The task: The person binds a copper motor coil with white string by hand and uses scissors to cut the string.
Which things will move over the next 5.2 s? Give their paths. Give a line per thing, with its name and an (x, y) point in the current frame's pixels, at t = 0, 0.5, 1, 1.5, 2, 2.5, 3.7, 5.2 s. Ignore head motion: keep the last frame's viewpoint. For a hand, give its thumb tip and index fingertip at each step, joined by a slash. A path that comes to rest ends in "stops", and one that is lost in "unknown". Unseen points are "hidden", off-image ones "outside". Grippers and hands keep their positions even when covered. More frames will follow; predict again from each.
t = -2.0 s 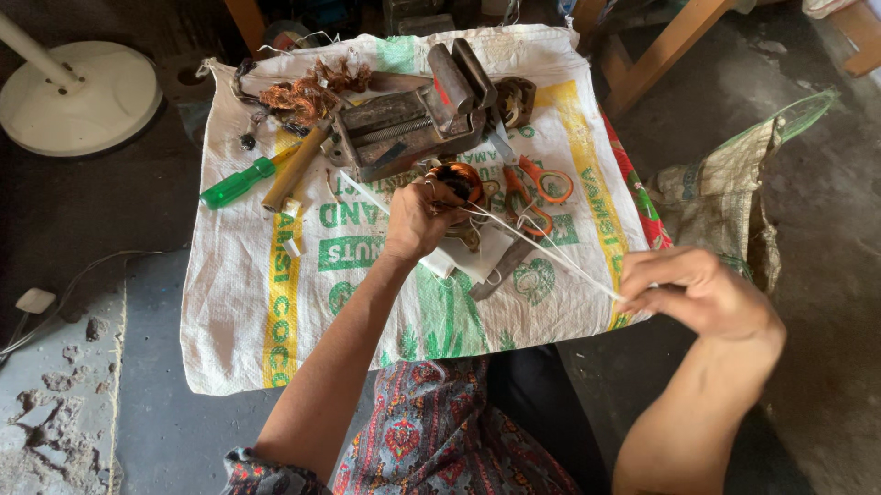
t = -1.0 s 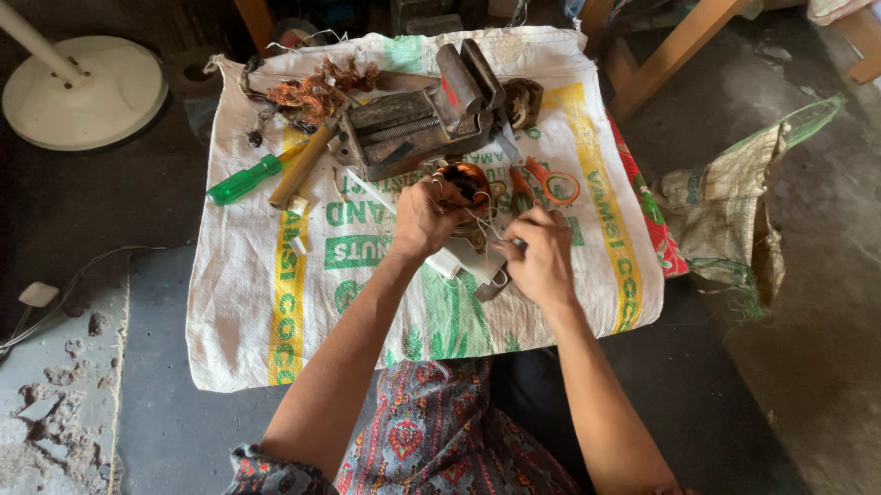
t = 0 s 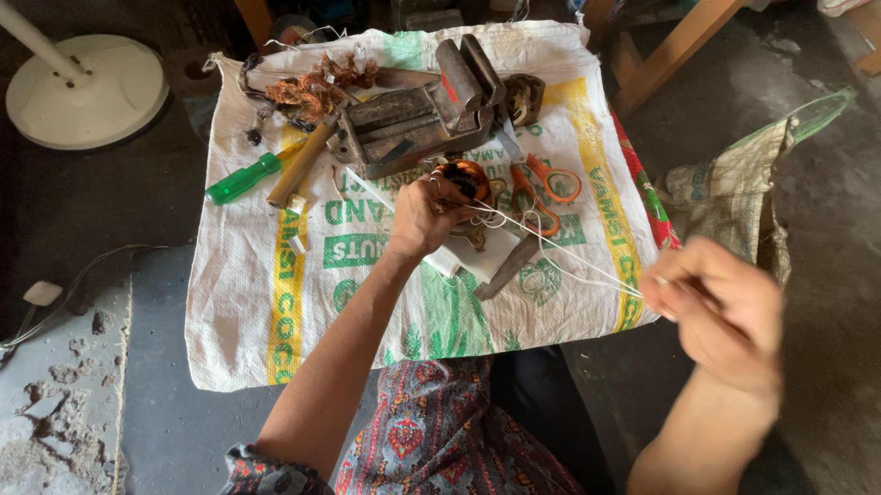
white string: (548, 242) (502, 218) (499, 210) (503, 212) (580, 208) (476, 223) (499, 216) (471, 200)
right hand: (673, 286)/(669, 292) (584, 206)/(613, 187) (516, 223)/(518, 218) (530, 223)/(526, 221) (696, 219)/(691, 215) (488, 255)/(503, 233) (532, 176)/(526, 185) (444, 151)/(471, 155)

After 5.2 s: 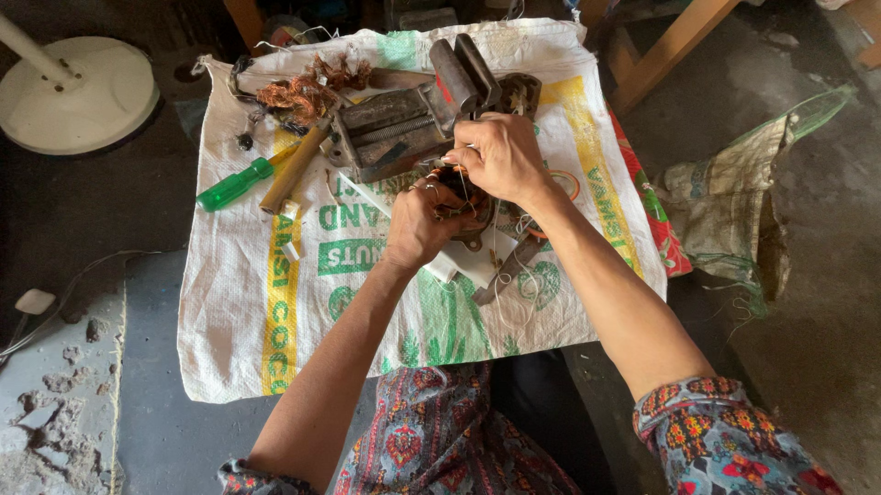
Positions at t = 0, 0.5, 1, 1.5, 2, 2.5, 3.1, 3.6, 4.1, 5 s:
white string: (471, 203) (470, 194) (473, 227) (468, 189) (489, 243) (485, 236) (488, 197) (504, 213) (499, 212) (498, 193)
left hand: (475, 223)/(458, 203) (470, 222)/(443, 197) (462, 222)/(456, 204) (460, 226)/(455, 207) (460, 226)/(459, 214) (464, 225)/(466, 213) (465, 224)/(460, 214) (471, 215)/(467, 205) (471, 218)/(466, 212) (477, 228)/(479, 211)
right hand: (444, 155)/(471, 158) (464, 174)/(489, 176) (473, 241)/(496, 246) (482, 156)/(487, 154) (478, 201)/(492, 217) (490, 215)/(506, 235) (500, 177)/(521, 175) stops

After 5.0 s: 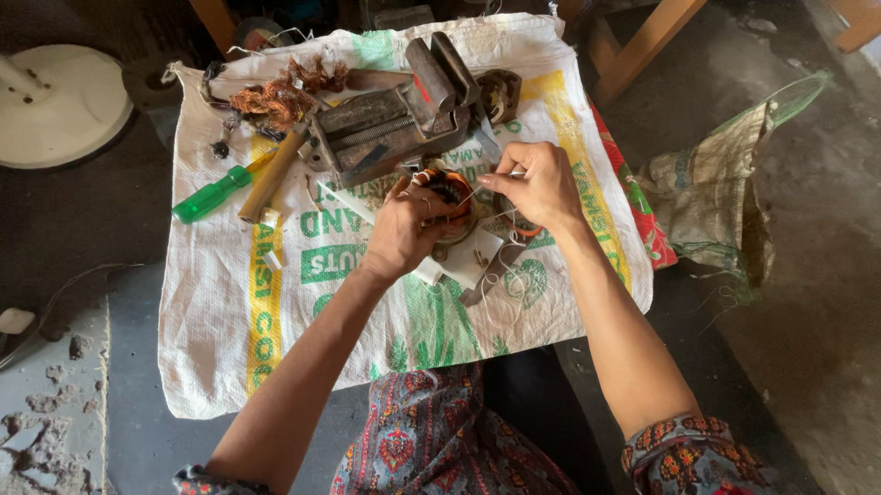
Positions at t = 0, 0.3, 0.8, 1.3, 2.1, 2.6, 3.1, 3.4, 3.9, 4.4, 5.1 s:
white string: (475, 194) (468, 195) (455, 239) (438, 240) (444, 241) (444, 244) (441, 240) (442, 238) (446, 238) (439, 249) (470, 241)
left hand: (455, 229)/(456, 212) (454, 226)/(456, 210) (452, 216)/(448, 215) (441, 217)/(441, 214) stops
right hand: (481, 180)/(502, 180) (474, 180)/(492, 178) (475, 243)/(494, 243) (464, 220)/(453, 197) (469, 216)/(461, 209) (465, 221)/(465, 210) (462, 199)/(473, 197) (460, 204)/(473, 210) (460, 208)/(472, 210) (434, 237)/(470, 226) (473, 202)/(472, 213)

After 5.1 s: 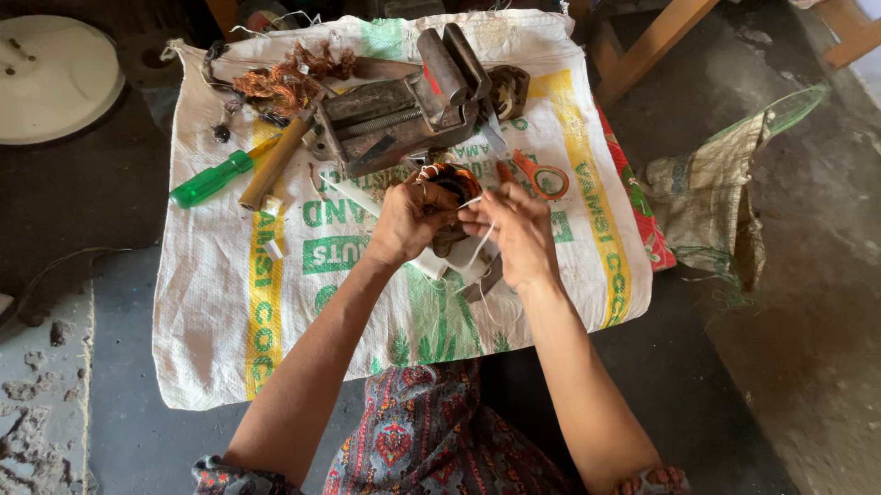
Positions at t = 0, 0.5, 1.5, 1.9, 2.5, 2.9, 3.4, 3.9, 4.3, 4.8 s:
white string: (479, 238) (470, 235) (451, 262) (454, 240) (461, 242) (463, 240) (453, 248) (453, 249) (464, 247) (466, 244)
left hand: (453, 215)/(457, 204) (456, 236)/(457, 213) (446, 220)/(447, 208) (451, 220)/(445, 205) (455, 228)/(446, 216) (451, 222)/(453, 200) (455, 225)/(444, 199) (448, 230)/(445, 213) (454, 231)/(447, 214) (466, 226)/(449, 206)
right hand: (483, 199)/(483, 209) (457, 185)/(467, 190) (465, 228)/(467, 223) (458, 239)/(463, 233) (478, 196)/(476, 195) (475, 198)/(473, 196) (468, 223)/(467, 215) (468, 225)/(468, 221) (464, 207)/(471, 198) (470, 204)/(475, 196)

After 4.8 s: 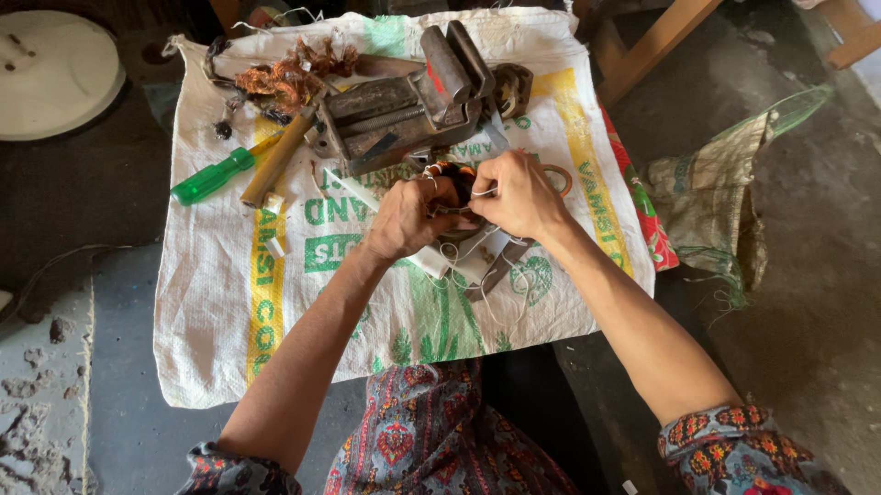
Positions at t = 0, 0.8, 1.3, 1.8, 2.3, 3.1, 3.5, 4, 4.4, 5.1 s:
white string: (472, 243) (487, 244) (483, 244) (483, 239) (465, 234) (444, 246) stops
left hand: (472, 225)/(455, 205) (463, 218)/(461, 200) (462, 221)/(455, 207) (463, 216)/(458, 197) (449, 210)/(459, 201) (454, 211)/(457, 204) (451, 212)/(458, 206) (461, 213)/(453, 207) (456, 212)/(453, 206) (454, 210)/(459, 205)
right hand: (477, 203)/(482, 195) (472, 204)/(479, 201) (474, 207)/(481, 198) (479, 196)/(492, 191) (432, 302)/(442, 304) (474, 197)/(483, 188) (494, 198)/(500, 163) (474, 223)/(470, 203) (478, 211)/(472, 201) (484, 174)/(491, 173)

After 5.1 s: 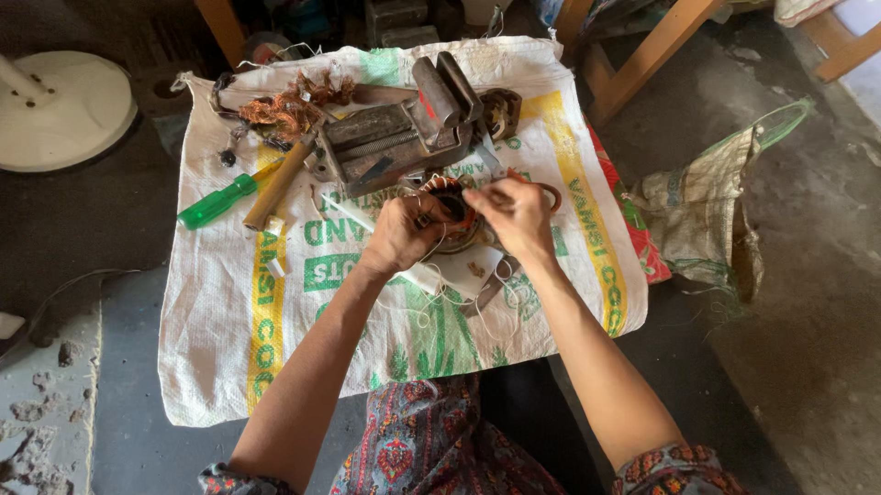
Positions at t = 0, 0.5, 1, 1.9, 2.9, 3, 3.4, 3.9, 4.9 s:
right hand: (472, 194)/(479, 193) (468, 199)/(481, 204) (465, 204)/(476, 206) (465, 241)/(467, 214) (453, 245)/(464, 217) (448, 243)/(459, 218) (456, 233)/(462, 219) (460, 239)/(464, 219) (491, 218)/(491, 209)

